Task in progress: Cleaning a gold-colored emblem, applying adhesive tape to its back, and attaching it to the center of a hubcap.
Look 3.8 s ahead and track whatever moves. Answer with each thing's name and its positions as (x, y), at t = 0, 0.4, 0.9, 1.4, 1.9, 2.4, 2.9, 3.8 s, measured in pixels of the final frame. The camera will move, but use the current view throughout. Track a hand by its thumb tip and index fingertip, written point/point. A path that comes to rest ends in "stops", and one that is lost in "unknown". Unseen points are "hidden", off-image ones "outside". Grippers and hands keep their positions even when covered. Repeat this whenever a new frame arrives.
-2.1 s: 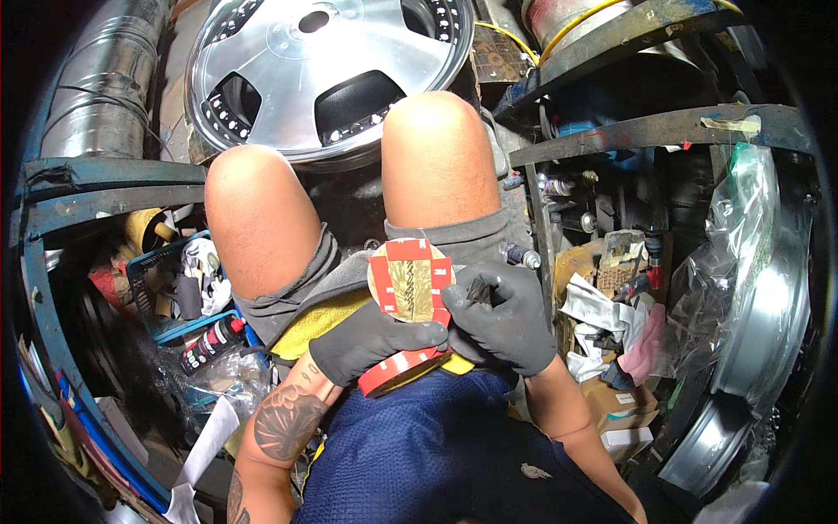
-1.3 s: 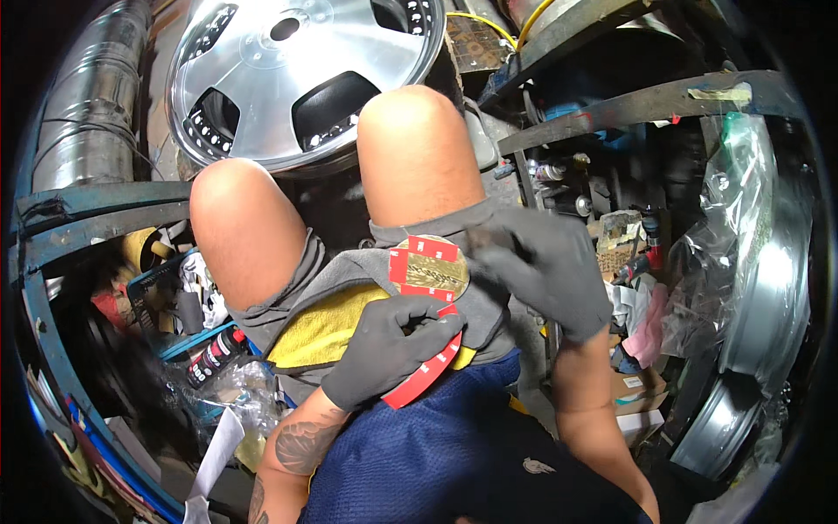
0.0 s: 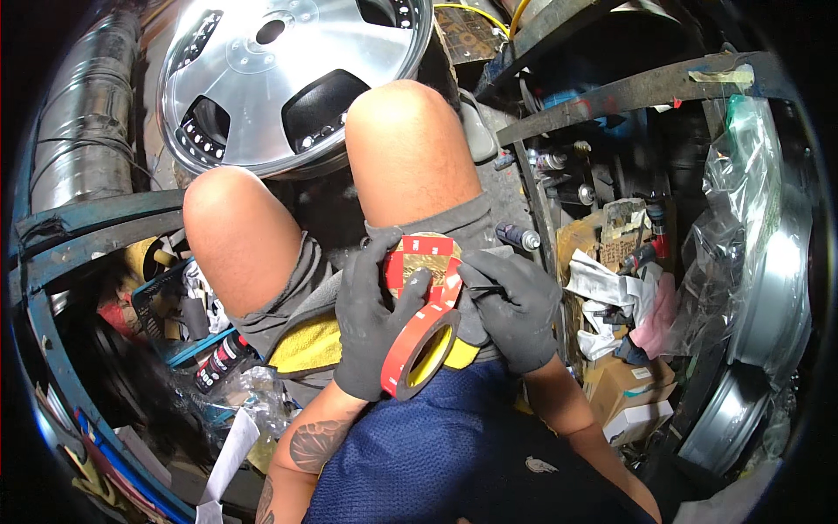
roll of red double-sided tape: (420, 351) (419, 348) (414, 341) (412, 341) (413, 342) (420, 349) (431, 363) (399, 365)
metal utility blade: (487, 291) (488, 284) (486, 278) (489, 268) (500, 218) (486, 229) (462, 248) hidden
left hand: (421, 280)/(393, 239) (424, 277)/(393, 234) (418, 266)/(389, 229) (420, 268)/(390, 230) (423, 267)/(393, 229) (417, 263)/(386, 228) (453, 375)/(430, 303) (401, 284)/(403, 297)
right hand: (475, 277)/(473, 255) (480, 271)/(473, 252) (472, 266)/(466, 249) (465, 265)/(467, 247) (465, 248)/(489, 216) (453, 258)/(481, 230) (453, 280)/(472, 244) (468, 314)/(465, 298)

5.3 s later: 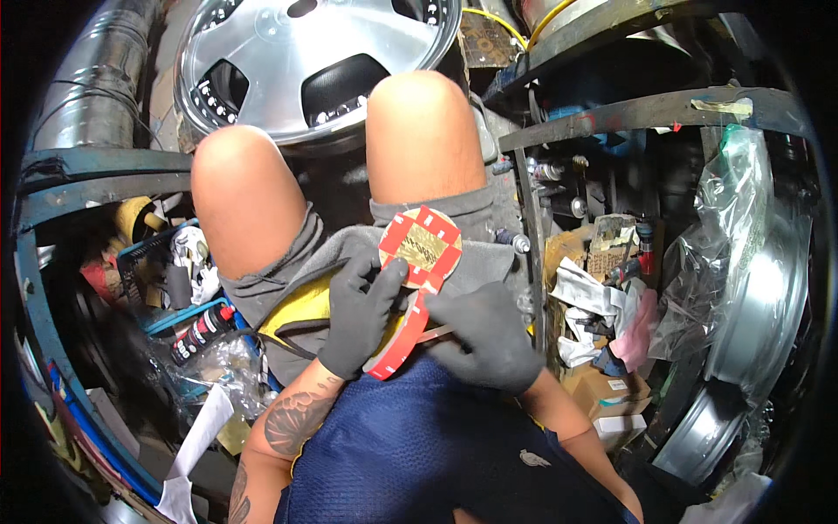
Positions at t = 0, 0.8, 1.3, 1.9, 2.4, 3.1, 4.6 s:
round gold emblem with red tape: (420, 246) (366, 221) (368, 223) (386, 251) (490, 130) (535, 136) (283, 15)
roll of red double-sided tape: (398, 341) (583, 281) (634, 274) (648, 347) hidden hidden hidden
metal utility blade: (435, 334) hidden hidden hidden (541, 97) hidden hidden
left hand: (400, 263)/(403, 270) (380, 240)/(366, 213) (376, 246)/(367, 199) (368, 340)/(360, 281) outside/(366, 516) outside/(442, 518) outside/(292, 1)
right hand: (433, 337)/(421, 309) (591, 286)/(603, 270) (622, 299)/(637, 291) (416, 248)/(413, 236) (516, 127)/(508, 118) (544, 141)/(539, 144) outside/(334, 17)

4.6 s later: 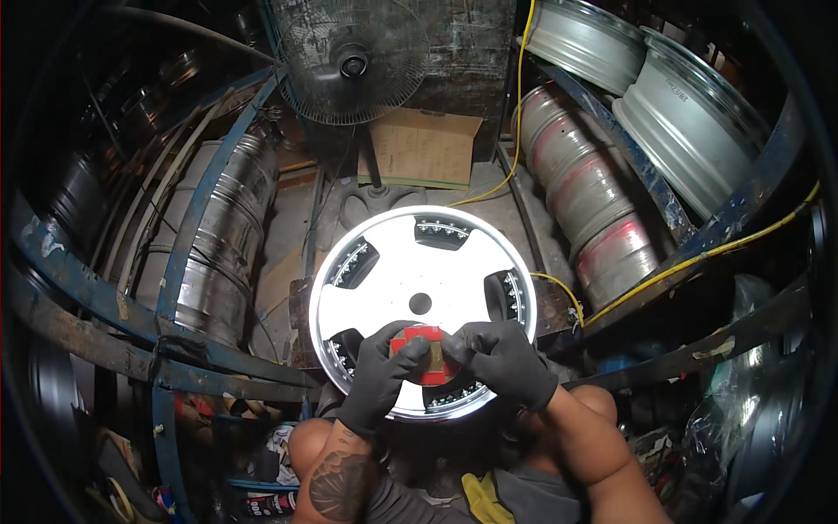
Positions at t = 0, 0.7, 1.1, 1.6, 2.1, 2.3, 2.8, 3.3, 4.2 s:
metal utility blade: hidden hidden hidden hidden hidden hidden (454, 321) (431, 349) (431, 359)
left hand: (421, 337)/(426, 332) (426, 341)/(430, 342) (431, 341)/(435, 345) (428, 343)/(429, 348) (399, 343)/(414, 344) (397, 342)/(417, 325) (420, 348)/(423, 328) (426, 355)/(425, 334) (431, 366)/(430, 347)
right hand: (447, 345)/(458, 360) (442, 360)/(451, 361) (448, 363)/(448, 357) (446, 365)/(443, 358) (437, 365)/(431, 352) (445, 349)/(438, 334) (457, 348)/(462, 325) (459, 361)/(440, 334) (462, 375)/(440, 346)

